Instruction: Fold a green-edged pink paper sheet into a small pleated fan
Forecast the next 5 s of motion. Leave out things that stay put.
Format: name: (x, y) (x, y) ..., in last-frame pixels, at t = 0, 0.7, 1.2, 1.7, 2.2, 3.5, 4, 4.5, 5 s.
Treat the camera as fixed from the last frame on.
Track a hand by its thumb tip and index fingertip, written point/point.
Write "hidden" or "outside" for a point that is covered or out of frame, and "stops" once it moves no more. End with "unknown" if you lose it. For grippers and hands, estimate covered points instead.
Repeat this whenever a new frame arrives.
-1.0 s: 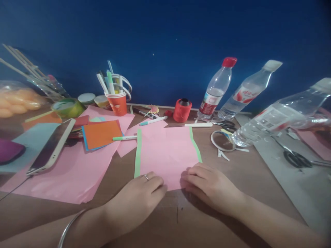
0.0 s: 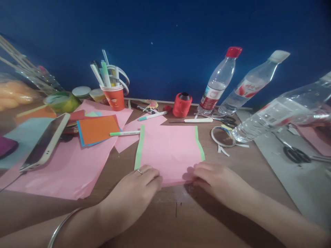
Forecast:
pink paper sheet with green edges: (170, 154) (173, 154) (180, 152) (180, 152) (177, 152) (177, 153) stops
left hand: (153, 187)/(160, 187) (151, 186)/(157, 191) (158, 181)/(161, 178) (157, 177)/(159, 179) (156, 172)/(160, 175) (160, 174)/(164, 175) (155, 179)/(160, 183) stops
right hand: (195, 179)/(194, 183) (191, 183)/(194, 190) (194, 178)/(201, 184) (192, 179)/(195, 184) (192, 174)/(191, 175) (190, 175)/(194, 179) (194, 179)/(196, 185) (192, 178)/(189, 181) (192, 178)/(193, 184)

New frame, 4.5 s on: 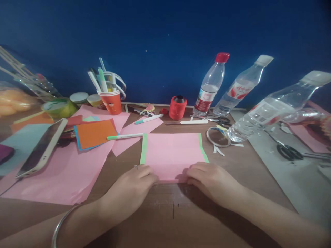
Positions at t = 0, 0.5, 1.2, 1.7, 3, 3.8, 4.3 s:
pink paper sheet with green edges: (173, 157) (173, 157) (174, 162) (174, 162) (179, 182) (181, 199) (184, 207)
left hand: (151, 180)/(158, 185) (153, 180)/(159, 185) (146, 187)/(155, 195) (154, 186)/(154, 193) (158, 163)/(161, 158) (140, 133)/(140, 125) (140, 132)/(140, 126)
right hand: (189, 179)/(186, 182) (188, 179)/(190, 185) (189, 184)/(193, 189) (189, 187)/(196, 191) (198, 164)/(198, 165) (182, 146)/(173, 156) (184, 146)/(175, 159)

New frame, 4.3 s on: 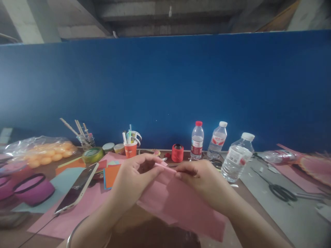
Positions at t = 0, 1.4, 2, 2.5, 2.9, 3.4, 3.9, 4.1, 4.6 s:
pink paper sheet with green edges: (180, 203) (170, 179) (162, 189) (156, 192) (164, 163) (164, 160) (161, 165) (167, 194) (173, 193)
left hand: (161, 165)/(160, 163) (149, 167)/(150, 161) (141, 166)/(143, 162) (137, 163)/(139, 155) (138, 151)/(140, 152) (141, 155)/(138, 160) (154, 179)/(159, 178) (166, 217)/(170, 217) (162, 226)/(166, 229)
right hand: (179, 173)/(176, 181) (183, 159)/(182, 159) (184, 160)/(187, 159) (183, 159)/(187, 161) (191, 150)/(192, 152) (191, 151)/(193, 153) (188, 179)/(186, 166) (191, 219)/(181, 213) (189, 232)/(187, 225)

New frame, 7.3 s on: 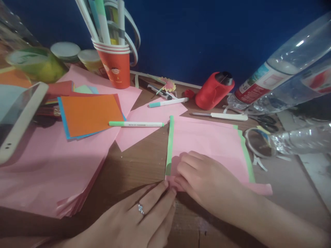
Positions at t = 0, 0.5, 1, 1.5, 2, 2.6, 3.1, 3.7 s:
pink paper sheet with green edges: (208, 150) (208, 150) (208, 150) (209, 150) (208, 150) (209, 150) (210, 153) (201, 155)
left hand: (163, 227)/(176, 207) (162, 227)/(176, 207) (165, 229)/(176, 207) (164, 223)/(176, 204) (162, 225)/(174, 207) (161, 224)/(171, 206) (167, 225)/(173, 195) (154, 213)/(159, 200)

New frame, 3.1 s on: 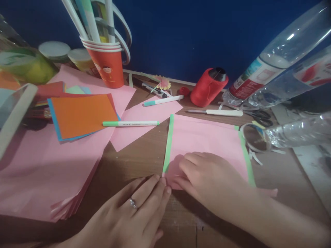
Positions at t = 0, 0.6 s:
pink paper sheet with green edges: (206, 150) (197, 152)
left hand: (164, 223)/(170, 193) (151, 211)/(156, 198)
right hand: (181, 177)/(186, 179) (174, 180)/(184, 182)

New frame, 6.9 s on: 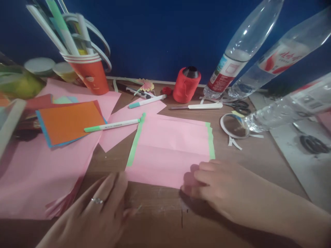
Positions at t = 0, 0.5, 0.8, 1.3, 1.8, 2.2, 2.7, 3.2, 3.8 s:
pink paper sheet with green edges: (172, 150) (172, 151) (173, 153) (175, 156) (174, 153) (176, 155) (174, 160) (181, 148) (178, 141)
left hand: (125, 208)/(129, 186) (174, 221)/(177, 189) (142, 204)/(150, 182) (135, 210)/(142, 187) (171, 208)/(175, 197) (171, 210)/(180, 191) (185, 217)/(186, 202) (187, 216)/(195, 188) (157, 187)/(165, 174)
right hand: (200, 192)/(190, 196) (205, 191)/(191, 193) (205, 191)/(187, 195) (202, 193)/(187, 193) (214, 194)/(205, 199) (243, 200)/(236, 208) (249, 191)/(250, 202) (218, 172)/(213, 173) (195, 164)/(189, 161)

